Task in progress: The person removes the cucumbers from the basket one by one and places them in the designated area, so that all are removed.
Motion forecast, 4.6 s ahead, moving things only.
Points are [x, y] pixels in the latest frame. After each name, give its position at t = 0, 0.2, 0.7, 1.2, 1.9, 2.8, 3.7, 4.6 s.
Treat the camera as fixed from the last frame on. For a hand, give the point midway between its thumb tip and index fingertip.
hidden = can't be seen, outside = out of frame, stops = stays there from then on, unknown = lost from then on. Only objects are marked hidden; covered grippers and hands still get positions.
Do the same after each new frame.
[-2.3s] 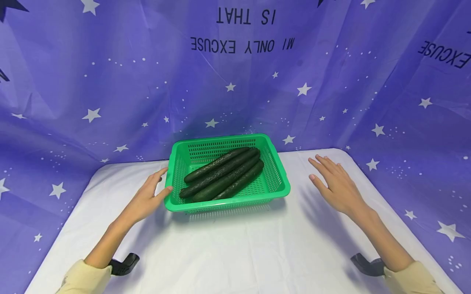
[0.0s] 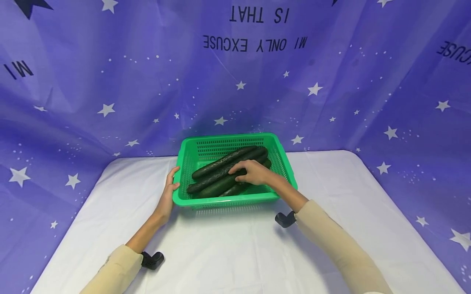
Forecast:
dark green cucumber: [230, 179] [230, 179] [229, 180] [235, 170] [260, 145] [313, 167] [313, 185] [313, 186]
right hand: [230, 178] [228, 180] [227, 182] [226, 171] [252, 141] [304, 152] [307, 168] [305, 171]

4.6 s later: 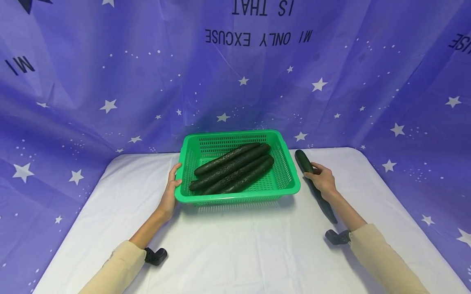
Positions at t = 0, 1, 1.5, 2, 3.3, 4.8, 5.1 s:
dark green cucumber: [252, 177] [252, 177] [252, 177] [252, 177] [249, 180] [276, 155] [304, 162]
right hand: [309, 168] [301, 160] [261, 165] [246, 171] [245, 182] [280, 159] [303, 160]

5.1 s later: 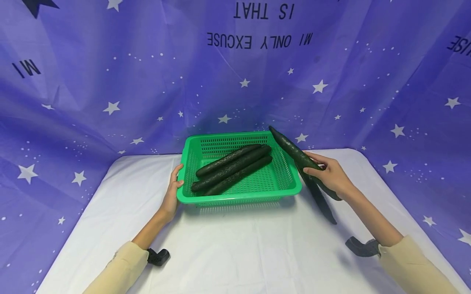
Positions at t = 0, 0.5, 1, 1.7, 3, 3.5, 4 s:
dark green cucumber: [305, 163] [328, 176] [329, 183] [326, 185] stops
right hand: [304, 161] [326, 172] [329, 178] [324, 181] [265, 161] [242, 162] [237, 162]

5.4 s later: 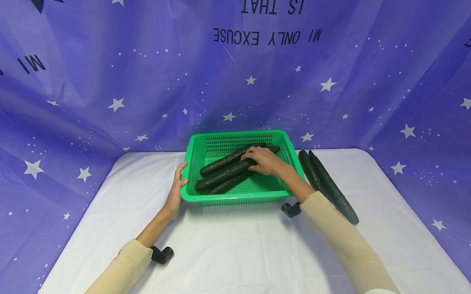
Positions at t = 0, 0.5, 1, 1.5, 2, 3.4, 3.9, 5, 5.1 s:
dark green cucumber: [237, 169] [243, 165] [256, 153] [284, 150] [320, 155] [345, 188] stops
right hand: [244, 165] [250, 161] [266, 156] [293, 156] [324, 161] [345, 187] [344, 188] [280, 154] [271, 154]

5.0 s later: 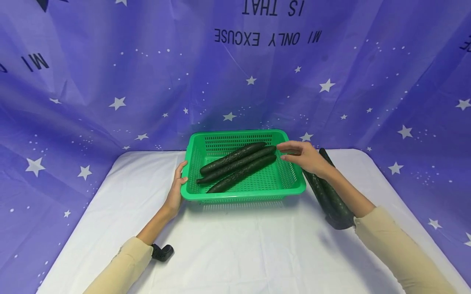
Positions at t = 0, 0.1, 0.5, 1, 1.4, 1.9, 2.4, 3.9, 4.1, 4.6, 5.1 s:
dark green cucumber: [242, 173] [242, 173] [242, 173] [242, 173] [242, 174] [242, 175] [244, 171] [306, 148] [325, 153] [351, 169] [365, 181]
right hand: [279, 153] [270, 154] [250, 163] [246, 169] [247, 171] [247, 173] [247, 171] [314, 153] [331, 157] [353, 173] [364, 183]

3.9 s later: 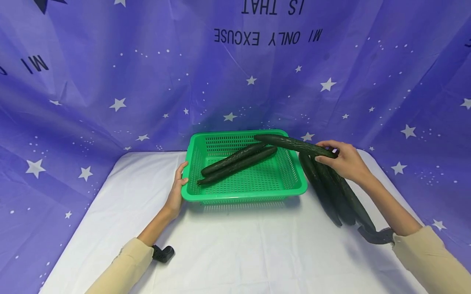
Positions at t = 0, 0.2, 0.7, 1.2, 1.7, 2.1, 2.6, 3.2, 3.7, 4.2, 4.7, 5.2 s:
dark green cucumber: [307, 149] [326, 154] [353, 170] [367, 182] [362, 184] [359, 185] [356, 186] stops
right hand: [316, 153] [332, 157] [355, 174] [366, 183] [362, 185] [358, 187] [357, 188] [337, 155] [286, 134] [249, 137] [239, 146] [237, 149]

